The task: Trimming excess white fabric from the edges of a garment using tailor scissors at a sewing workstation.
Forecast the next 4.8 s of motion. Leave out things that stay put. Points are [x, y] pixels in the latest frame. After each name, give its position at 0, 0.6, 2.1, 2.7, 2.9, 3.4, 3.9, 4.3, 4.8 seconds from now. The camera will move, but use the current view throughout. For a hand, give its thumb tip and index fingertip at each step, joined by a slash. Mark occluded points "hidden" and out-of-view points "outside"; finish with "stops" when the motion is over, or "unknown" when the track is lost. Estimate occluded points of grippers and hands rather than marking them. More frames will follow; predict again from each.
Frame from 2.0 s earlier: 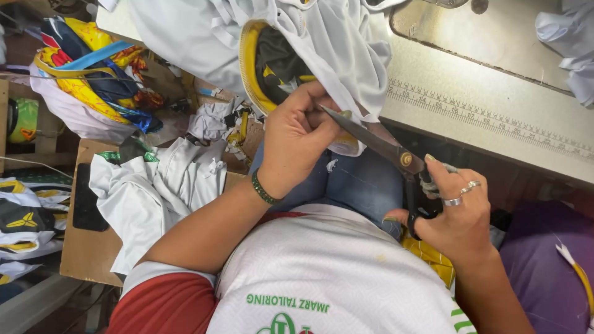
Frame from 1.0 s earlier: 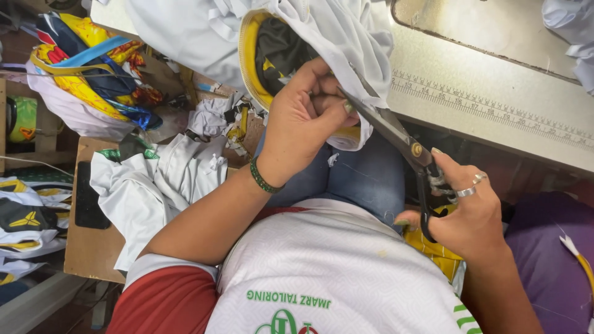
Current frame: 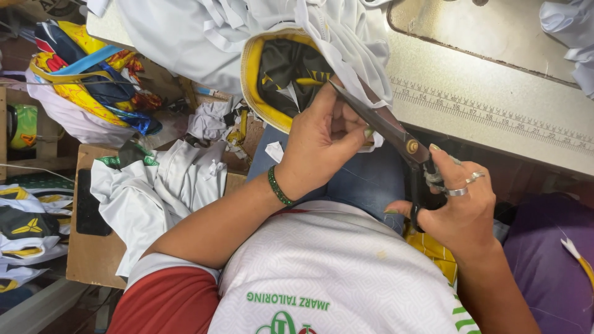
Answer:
large black tailor scissors: [411, 147] [418, 161] [421, 165] [416, 158] [413, 152] [409, 160] [367, 166] [358, 141] [358, 140]
white jersey with yellow and black trim: [265, 48] [258, 49] [265, 49] [260, 48] [262, 42] [255, 46] [258, 57] [250, 56] [251, 61]
left hand: [366, 130]/[360, 87] [337, 80]/[337, 63] [370, 108]/[367, 83] [371, 118]/[355, 61] [375, 122]/[359, 67] [333, 76]/[337, 62] [286, 103]/[289, 96] [283, 107]/[280, 111] [281, 104]/[253, 107]
right hand: [385, 207]/[437, 151] [398, 214]/[441, 171] [395, 217]/[441, 175] [389, 213]/[440, 168] [384, 209]/[438, 161] [397, 226]/[422, 169] [374, 240]/[377, 167] [382, 205]/[365, 140] [387, 210]/[368, 142]

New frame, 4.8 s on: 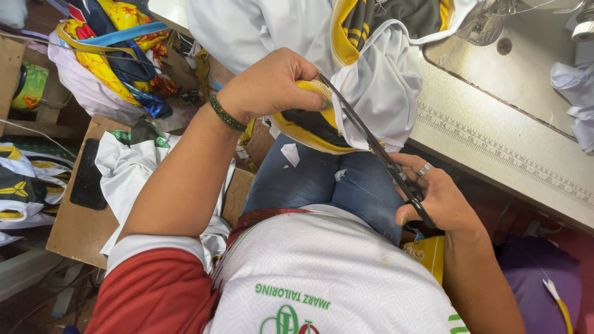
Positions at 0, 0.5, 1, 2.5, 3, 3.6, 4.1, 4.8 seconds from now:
large black tailor scissors: [380, 152] [434, 165] [364, 164] [387, 136] [389, 140] [440, 138] [533, 144] [499, 150]
white jersey with yellow and black trim: [304, 60] [320, 64] [308, 58] [303, 47] [306, 45] [313, 48] [254, 101] [166, 209]
left hand: [321, 105]/[297, 102] [312, 70]/[326, 59] [266, 77]/[283, 51] [323, 75]/[328, 43] [333, 87]/[339, 51] [319, 86]/[325, 66] [185, 129]/[183, 105] [98, 312]/[94, 302]
right hand: [401, 219]/[387, 156] [437, 247]/[430, 172] [364, 233]/[373, 169] [363, 191]/[409, 139] [371, 198]/[407, 148] [405, 202]/[445, 149] [463, 190]/[546, 157] [467, 157]/[506, 155]

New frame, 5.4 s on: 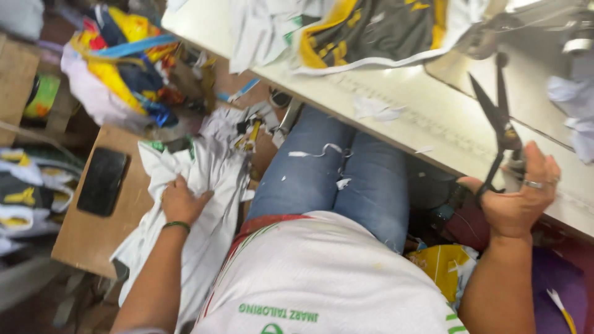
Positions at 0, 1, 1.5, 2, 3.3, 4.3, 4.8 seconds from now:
large black tailor scissors: [508, 135] [516, 148] [521, 147] [512, 153] [393, 178] [536, 198] [485, 205]
white jersey with yellow and black trim: [195, 218] [259, 225] stops
white jersey with yellow and black trim: [357, 32] [334, 61] [327, 54] [342, 59] [319, 96] [398, 52] [305, 44]
left hand: [211, 193]/[181, 180] [362, 125]/[377, 99] outside outside [350, 126]/[351, 124] [302, 1]/outside [361, 127]/[385, 128]
right hand: [460, 185]/[532, 146] [461, 183]/[546, 152] [464, 185]/[548, 155] [462, 183]/[542, 157] [400, 248]/[400, 180] [518, 264]/[516, 208] [478, 274]/[475, 219]

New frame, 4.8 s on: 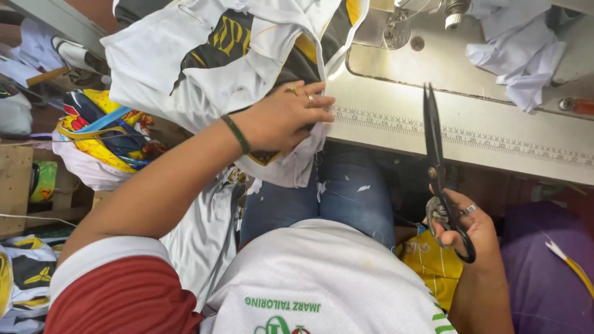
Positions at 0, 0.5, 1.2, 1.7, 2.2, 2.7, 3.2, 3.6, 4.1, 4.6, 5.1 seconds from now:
large black tailor scissors: [435, 173] [395, 175] [431, 140] [401, 183] [364, 158] [386, 164] [389, 150] [358, 153] [351, 163] [358, 185] [353, 181]
white jersey with yellow and black trim: [237, 74] [250, 85] [270, 74] [260, 81] [244, 73] [232, 72] [239, 83] [245, 79] [237, 97] [231, 104] [231, 104]
left hand: [306, 132]/[328, 127] [301, 16]/[292, 20] [369, 31]/[391, 21] [299, 56]/[300, 54] [316, 80]/[315, 90] [328, 118]/[333, 119] [267, 52]/[274, 24] [167, 15]/[154, 4] [276, 148]/[272, 145] [274, 149]/[274, 141] [279, 153]/[277, 139]
right hand: [444, 239]/[434, 188] [420, 251]/[400, 193] [419, 201]/[437, 155] [419, 263]/[408, 194] [363, 225]/[371, 158] [380, 221]/[394, 167] [392, 212]/[399, 165] [364, 213]/[371, 170] [352, 221]/[363, 170] [358, 238]/[372, 180] [353, 229]/[367, 176]

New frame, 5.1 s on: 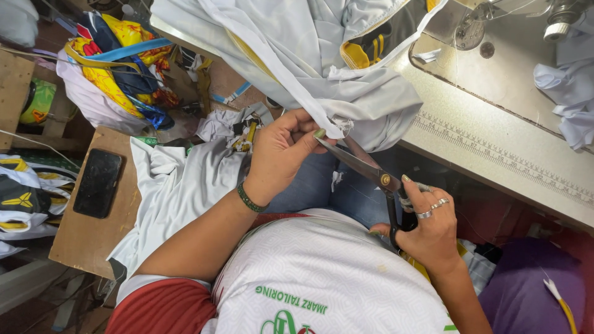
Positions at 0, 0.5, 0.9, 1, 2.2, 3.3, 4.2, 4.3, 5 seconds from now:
large black tailor scissors: [385, 179] [387, 179] [390, 182] [390, 180] [386, 176] [393, 173] [404, 172] [402, 170] [409, 180]
white jersey with yellow and black trim: [288, 65] [288, 66] [289, 68] [290, 68] [290, 68] [289, 64] [297, 57] [297, 56] [295, 50]
left hand: [325, 131]/[325, 116] [333, 136]/[333, 120] [339, 142]/[335, 117] [340, 143]/[334, 114] [336, 138]/[336, 118] [356, 161]/[340, 109] [360, 137]/[351, 95] [364, 143]/[354, 98] [348, 104]/[342, 94]
right hand: [371, 227]/[405, 177] [371, 225]/[407, 176] [381, 227]/[408, 187] [376, 229]/[406, 184] [370, 223]/[406, 175] [380, 222]/[410, 181] [385, 219]/[423, 177] [383, 216]/[422, 173] [391, 223]/[429, 186]

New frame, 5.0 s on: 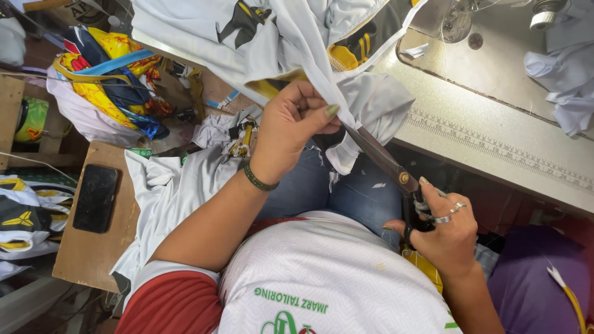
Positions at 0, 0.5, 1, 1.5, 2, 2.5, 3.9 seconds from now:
large black tailor scissors: [404, 177] [401, 172] [400, 173] [402, 172] [399, 168] [399, 176] [383, 150]
left hand: [335, 108]/[330, 97] [345, 121]/[341, 105] [343, 120]/[338, 102] [352, 130]/[339, 98] [364, 147]/[336, 83] [344, 116]/[337, 84] [330, 120]/[332, 106]
right hand: [388, 222]/[423, 183] [383, 219]/[421, 172] [379, 223]/[417, 170] [384, 220]/[421, 174] [376, 217]/[417, 172] [384, 222]/[416, 181] [368, 200]/[404, 152]

